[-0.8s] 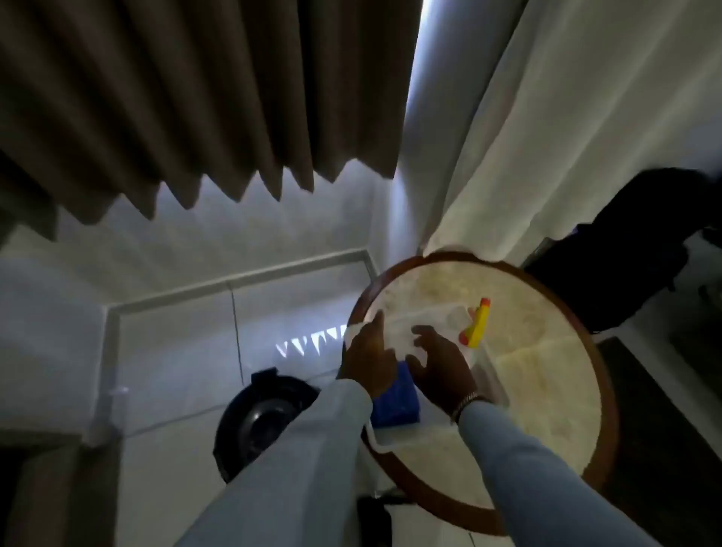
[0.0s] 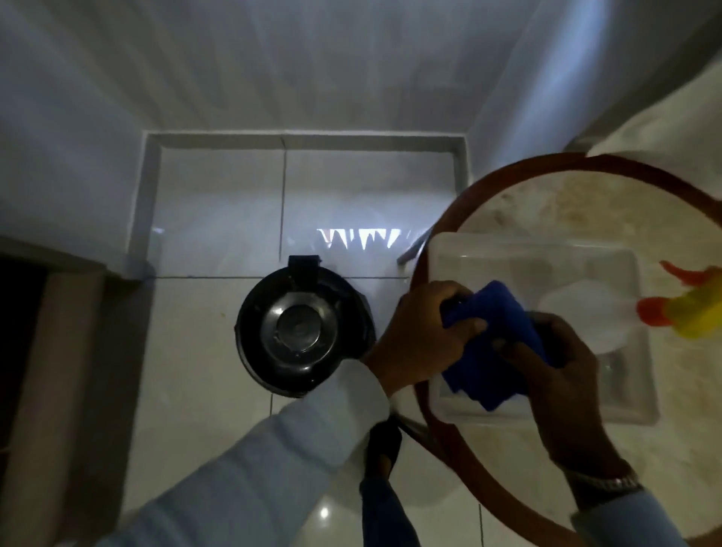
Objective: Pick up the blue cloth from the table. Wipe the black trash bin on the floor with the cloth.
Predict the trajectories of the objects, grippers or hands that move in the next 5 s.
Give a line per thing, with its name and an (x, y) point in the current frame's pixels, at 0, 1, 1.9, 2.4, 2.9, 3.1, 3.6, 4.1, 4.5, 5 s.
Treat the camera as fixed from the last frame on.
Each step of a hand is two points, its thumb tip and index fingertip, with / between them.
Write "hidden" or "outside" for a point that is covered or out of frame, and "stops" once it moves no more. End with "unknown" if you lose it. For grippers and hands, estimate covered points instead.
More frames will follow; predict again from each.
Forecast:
blue cloth: (492, 344) (282, 292) (306, 303) (313, 351) (276, 287) (291, 302) (267, 362) (281, 351) (264, 321) (260, 334)
left hand: (477, 321)/(473, 308) (288, 373)/(265, 302) (287, 370)/(265, 300) (288, 370)/(266, 301) (287, 370)/(263, 299) (286, 370)/(262, 300) (263, 353)/(255, 300) (283, 343)/(272, 316) (300, 331)/(284, 296) (281, 346)/(282, 313)
right hand: (494, 342)/(509, 318) (272, 317)/(279, 282) (285, 321)/(291, 290) (286, 371)/(301, 336) (266, 298)/(269, 270) (280, 317)/(289, 286) (278, 356)/(292, 322) (305, 305)/(302, 281) stops

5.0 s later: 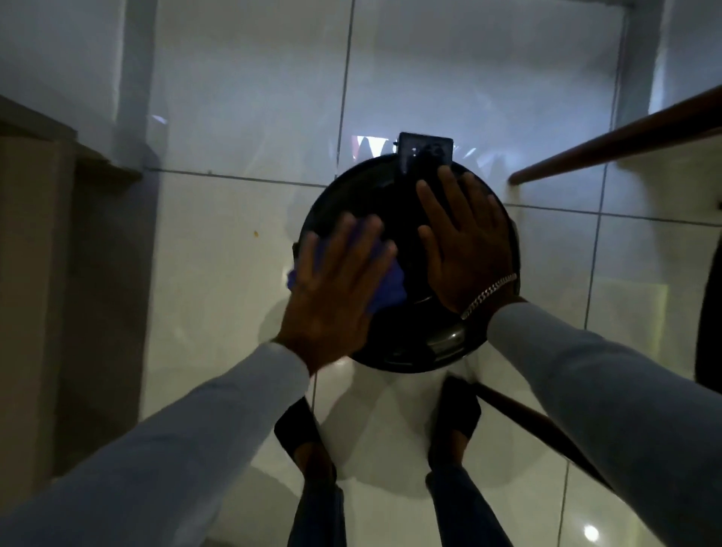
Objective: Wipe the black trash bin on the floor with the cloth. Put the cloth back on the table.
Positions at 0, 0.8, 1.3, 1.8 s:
blue cloth: (347, 273) (384, 328) (438, 387) outside
left hand: (379, 297)/(385, 240) (378, 300)/(359, 249) (430, 367)/(440, 359) unknown
right hand: (424, 226)/(428, 182) (434, 223)/(437, 186) (455, 372)/(445, 349) outside

